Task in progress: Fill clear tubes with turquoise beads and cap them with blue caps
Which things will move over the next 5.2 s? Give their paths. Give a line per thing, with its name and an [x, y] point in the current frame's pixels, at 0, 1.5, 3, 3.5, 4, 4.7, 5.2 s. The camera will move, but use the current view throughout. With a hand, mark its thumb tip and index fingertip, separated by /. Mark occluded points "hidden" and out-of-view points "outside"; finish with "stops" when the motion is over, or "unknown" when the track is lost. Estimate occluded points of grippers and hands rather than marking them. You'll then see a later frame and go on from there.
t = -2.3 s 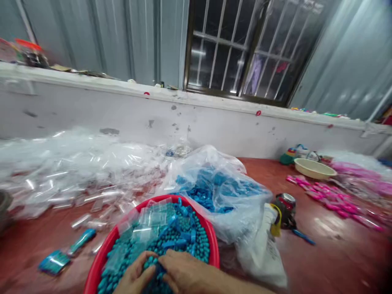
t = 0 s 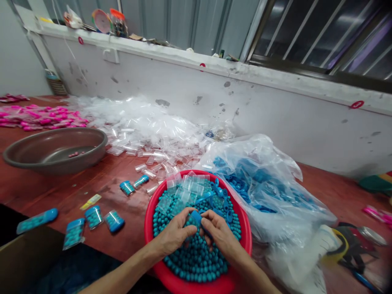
clear plastic tube: [191, 228] [191, 227] [196, 227] [195, 231] [194, 236] [154, 215] [92, 240]
blue cap: [195, 218] [192, 217] [197, 219] [194, 218] [196, 220] [159, 208] [104, 240]
left hand: [199, 227]/[199, 214] [196, 223]/[199, 211] [200, 227]/[201, 211] [203, 223]/[203, 220] [204, 225]/[205, 220] [162, 211]/[163, 201] [172, 203]/[175, 200]
right hand: [200, 219]/[199, 223] [183, 256]/[192, 208] [202, 216]/[197, 216] [188, 250]/[196, 214] [187, 249]/[194, 214] [215, 229]/[209, 218] [179, 220]/[178, 207]

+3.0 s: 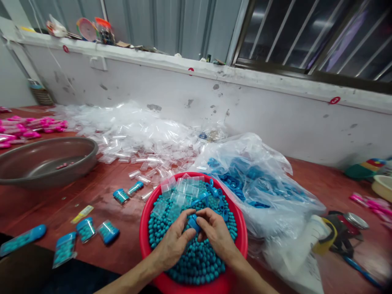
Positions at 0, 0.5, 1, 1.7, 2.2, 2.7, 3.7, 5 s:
clear plastic tube: [192, 229] [191, 233] [190, 238] [148, 220] [84, 253] stops
blue cap: [193, 220] [191, 220] [192, 222] [154, 213] [97, 252] stops
clear plastic tube: hidden hidden hidden hidden hidden [184, 213] [199, 229] [194, 232]
blue cap: hidden hidden hidden hidden hidden hidden [216, 215] [206, 215]
left hand: [195, 228]/[196, 212] [198, 224]/[199, 221] [199, 226]/[200, 221] [156, 216]/[158, 205] [167, 206]/[170, 204] [182, 219]/[187, 213] [202, 226]/[200, 221] [201, 224]/[198, 225]
right hand: [197, 217]/[192, 217] [185, 253]/[192, 216] [184, 252]/[189, 216] [211, 229]/[205, 219] [175, 224]/[174, 211] [190, 215]/[185, 216] [216, 222]/[210, 216] [210, 219]/[207, 215]

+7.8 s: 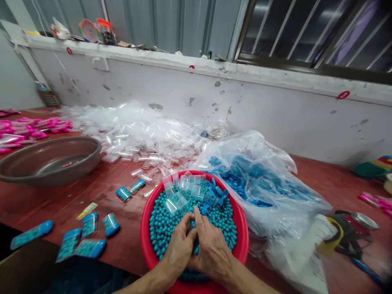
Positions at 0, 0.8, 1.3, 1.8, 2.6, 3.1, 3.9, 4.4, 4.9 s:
clear plastic tube: [194, 237] [109, 200] stops
blue cap: [194, 224] [100, 200] stops
clear plastic tube: hidden hidden [189, 210] [195, 208] [179, 225] [196, 232] [202, 213] [198, 218] [197, 221]
blue cap: hidden hidden hidden hidden hidden hidden [216, 204] [205, 210] [201, 212]
left hand: [201, 228]/[202, 219] [144, 210]/[147, 200] [182, 215]/[188, 210] [191, 208]/[188, 212] [180, 223]/[178, 231] [192, 234]/[194, 236] [206, 211]/[201, 212] [203, 220]/[200, 218] [203, 221]/[200, 218]
right hand: [186, 251]/[194, 205] [188, 217]/[186, 204] [196, 212]/[191, 210] [202, 208]/[201, 209] [222, 225]/[221, 224] [203, 240]/[198, 232] [214, 206]/[212, 202] [209, 213]/[203, 204] [206, 212]/[199, 214]

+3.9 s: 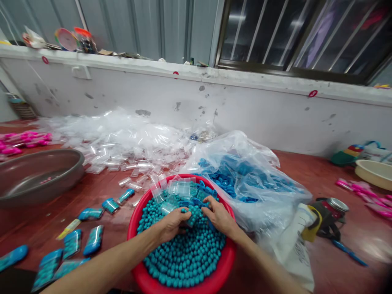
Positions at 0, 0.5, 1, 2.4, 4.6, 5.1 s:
clear plastic tube: [192, 216] [188, 222] [187, 224] [185, 228] [102, 222] [102, 222]
blue cap: [205, 205] [194, 213] [190, 214] [188, 218] [104, 213] [104, 213]
left hand: [195, 214]/[191, 215] [191, 223]/[189, 221] [191, 223]/[189, 221] [186, 226]/[185, 210] unknown
right hand: [204, 207]/[202, 204] [198, 215]/[192, 206] [194, 215]/[188, 217] [188, 223]/[185, 206] [204, 226]/[198, 222] [208, 214]/[199, 210]

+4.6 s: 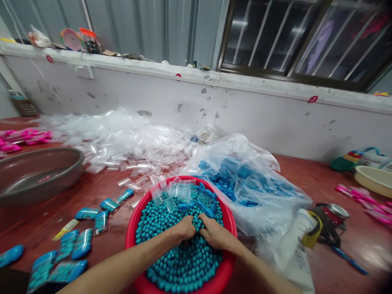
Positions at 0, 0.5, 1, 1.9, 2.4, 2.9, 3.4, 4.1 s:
clear plastic tube: hidden [190, 226] [180, 226] [175, 233] [180, 226] [179, 232] [180, 231] [180, 235]
right hand: [203, 229]/[197, 225] [207, 218]/[198, 213] [203, 218]/[200, 221] [205, 212]/[198, 212] [190, 220]/[184, 217] [188, 227]/[182, 234] [191, 225]/[184, 223] [174, 265]/[180, 208]

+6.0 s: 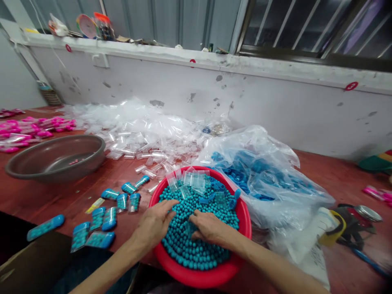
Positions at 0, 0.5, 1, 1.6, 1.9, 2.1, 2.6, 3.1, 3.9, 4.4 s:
clear plastic tube: [190, 229] [198, 213] [195, 232] [197, 217] [195, 217] [192, 218] [206, 207] [198, 217] [191, 218] [192, 220]
blue cap: hidden hidden hidden hidden hidden [201, 210] [213, 207] [212, 205] [200, 218] [200, 217]
left hand: [174, 210]/[179, 201] [192, 216]/[197, 206] [183, 239]/[199, 227] [199, 221]/[201, 219] [198, 215]/[196, 213] [196, 212]/[194, 213] [215, 215]/[212, 212] [202, 213]/[201, 212] [197, 218]/[197, 214] [197, 217]/[197, 215]
right hand: [193, 241]/[192, 226] [202, 221]/[202, 216] unknown

